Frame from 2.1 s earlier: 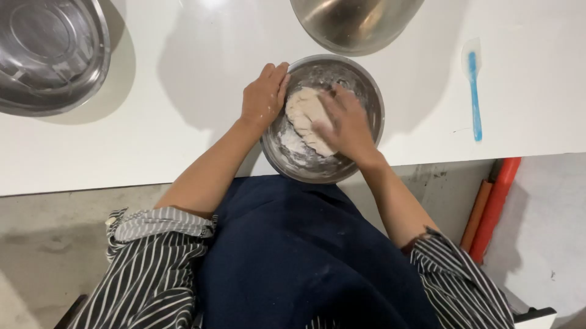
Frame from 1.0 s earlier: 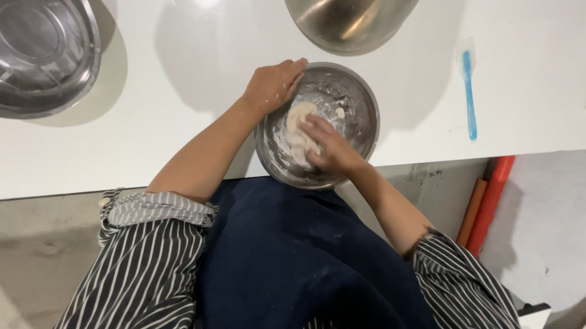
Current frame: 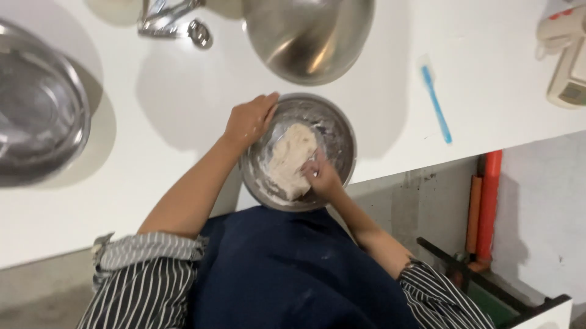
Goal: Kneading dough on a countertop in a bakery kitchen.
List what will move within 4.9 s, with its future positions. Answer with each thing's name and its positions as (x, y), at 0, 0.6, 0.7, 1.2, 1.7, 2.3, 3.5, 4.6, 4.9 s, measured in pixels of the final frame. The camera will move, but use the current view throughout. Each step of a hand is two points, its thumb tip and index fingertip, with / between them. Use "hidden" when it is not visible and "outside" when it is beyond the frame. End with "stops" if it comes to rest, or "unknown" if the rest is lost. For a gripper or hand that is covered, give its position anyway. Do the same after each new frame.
lump of pale dough: (292, 161) (287, 160) (287, 160) (324, 139) (468, 96) (422, 88) (479, 121) stops
floury steel mixing bowl: (298, 152) (304, 154) (304, 155) (309, 144) (343, 135) (452, 69) (526, 86) (548, 81) (553, 86)
left hand: (275, 105)/(278, 93) (274, 111)/(278, 99) (274, 112)/(278, 100) (270, 114)/(268, 102) (297, 113)/(291, 101) (386, 59)/(386, 65) (463, 76)/(468, 69) (472, 83)/(477, 82) (474, 88)/(480, 86)
right hand: (306, 170)/(319, 145) (269, 188)/(269, 149) (271, 180)/(270, 148) (333, 125)/(326, 121) (497, 94)/(488, 80) (416, 86)/(415, 91) (447, 40)/(462, 10) (429, 58)/(414, 35) (412, 36)/(417, 23)

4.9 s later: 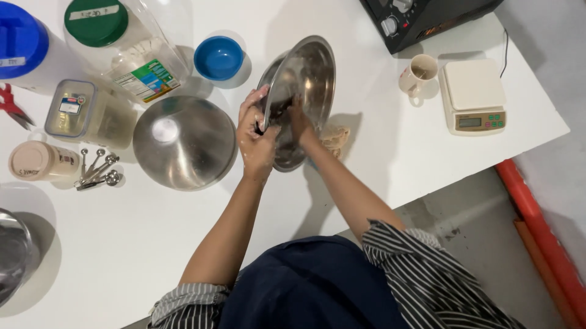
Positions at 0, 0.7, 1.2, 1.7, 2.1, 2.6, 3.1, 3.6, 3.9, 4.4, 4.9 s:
lump of pale dough: (333, 141) (333, 141) (333, 141) (328, 138) (327, 149) (311, 133) (328, 133) (308, 144) (313, 157) (301, 143) (295, 131)
floury steel mixing bowl: (296, 102) (333, 88) (359, 93) (300, 98) (134, 196) (135, 257) (125, 266) (126, 240) stops
blue-handled silicone spatula: (320, 165) (320, 165) (320, 165) (320, 165) (320, 165) (320, 165) (320, 165) (306, 165) (292, 169) (245, 149) (245, 149)
left hand: (274, 128)/(260, 127) (303, 121)/(300, 125) (332, 123)/(328, 132) (271, 125)/(278, 119) (124, 253)/(95, 259) (131, 312)/(136, 302) (130, 308)/(128, 322) (329, 188)/(325, 174) (302, 188)/(302, 181) (272, 148)/(269, 138) (290, 163)/(295, 145)
right hand: (287, 107)/(294, 96) (310, 139)/(309, 124) (309, 122)/(312, 106) (336, 139)/(341, 125) (334, 169)/(340, 160) (301, 104)/(305, 108) (315, 93)/(319, 82) (309, 144)/(306, 132) (318, 161)/(323, 153) (288, 119)/(293, 123) (285, 102)/(291, 86)

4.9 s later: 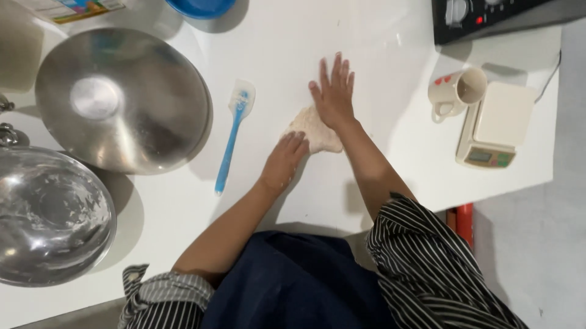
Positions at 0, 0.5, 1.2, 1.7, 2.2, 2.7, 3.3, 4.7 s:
lump of pale dough: (314, 131) (324, 162) (316, 129) (312, 160) (328, 142) (340, 132) (353, 159) (334, 160)
left hand: (291, 159)/(305, 141) (296, 179)/(293, 161) (299, 172)/(291, 153) (309, 146)/(305, 138) (320, 145)/(314, 121) (316, 159)/(308, 129) (304, 169)/(310, 144) (313, 200)/(314, 171)
right hand: (312, 79)/(326, 56) (297, 144)/(302, 154) (325, 67)/(325, 81) (317, 154)/(318, 159) (345, 101)/(344, 106) (368, 101)/(360, 103) (354, 156)/(369, 142) (322, 123)/(329, 105)

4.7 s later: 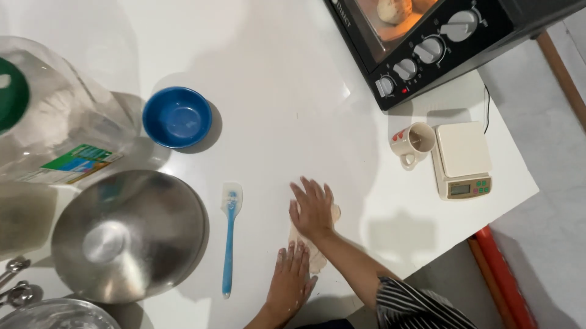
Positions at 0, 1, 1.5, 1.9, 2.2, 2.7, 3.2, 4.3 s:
lump of pale dough: (315, 239) (295, 259) (305, 229) (301, 203) (307, 222) (302, 234) (299, 225) (307, 265)
left hand: (315, 279)/(304, 249) (286, 243)/(277, 229) (288, 221)/(285, 207) (300, 231)/(291, 212) (294, 229)/(292, 217) (295, 232)/(294, 209) (283, 236)/(281, 212) (294, 250)/(293, 237)
right hand: (293, 203)/(293, 185) (302, 238)/(301, 236) (290, 187)/(296, 170) (287, 133)/(301, 116) (290, 179)/(293, 163) (309, 202)/(305, 195) (293, 200)/(290, 189) (293, 244)/(291, 236)

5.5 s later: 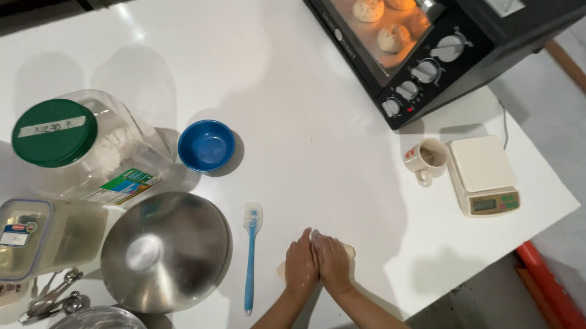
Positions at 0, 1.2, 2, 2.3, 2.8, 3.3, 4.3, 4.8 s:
lump of pale dough: (318, 263) (309, 285) (311, 284) (315, 276) (319, 280) (307, 256) (313, 271) (316, 237)
left hand: (313, 245)/(308, 229) (328, 261)/(325, 246) (300, 243)/(296, 232) (326, 262)/(308, 242) (319, 258)/(319, 245) (296, 236)/(296, 225) (310, 246)/(306, 243) (305, 204)/(300, 192)
right hand: (315, 244)/(316, 237) (319, 263)/(315, 253) (299, 218)/(297, 208) (315, 210)/(310, 215) (323, 225)/(318, 228) (310, 237)/(305, 227) (316, 244)/(318, 252) (321, 191)/(330, 176)

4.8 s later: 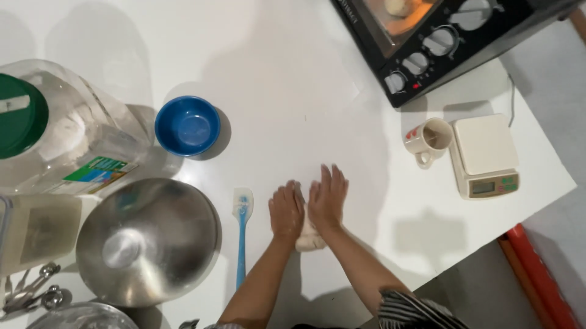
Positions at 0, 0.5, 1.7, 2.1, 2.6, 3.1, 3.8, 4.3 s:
lump of pale dough: (309, 230) (312, 253) (314, 211) (303, 216) (324, 226) (328, 227) (310, 245) (310, 240)
left hand: (298, 196)/(293, 184) (304, 210)/(294, 205) (304, 201)/(301, 196) (287, 211)/(277, 199) (321, 257)/(316, 235) (294, 252)/(288, 238) (304, 246)/(289, 231) (276, 254)/(281, 242)
right hand: (315, 183)/(324, 167) (313, 223)/(316, 232) (344, 243)/(354, 221) (316, 250)/(316, 245) (340, 225)/(333, 220) (331, 230)/(332, 222) (323, 230)/(321, 227) (311, 218)/(315, 201)

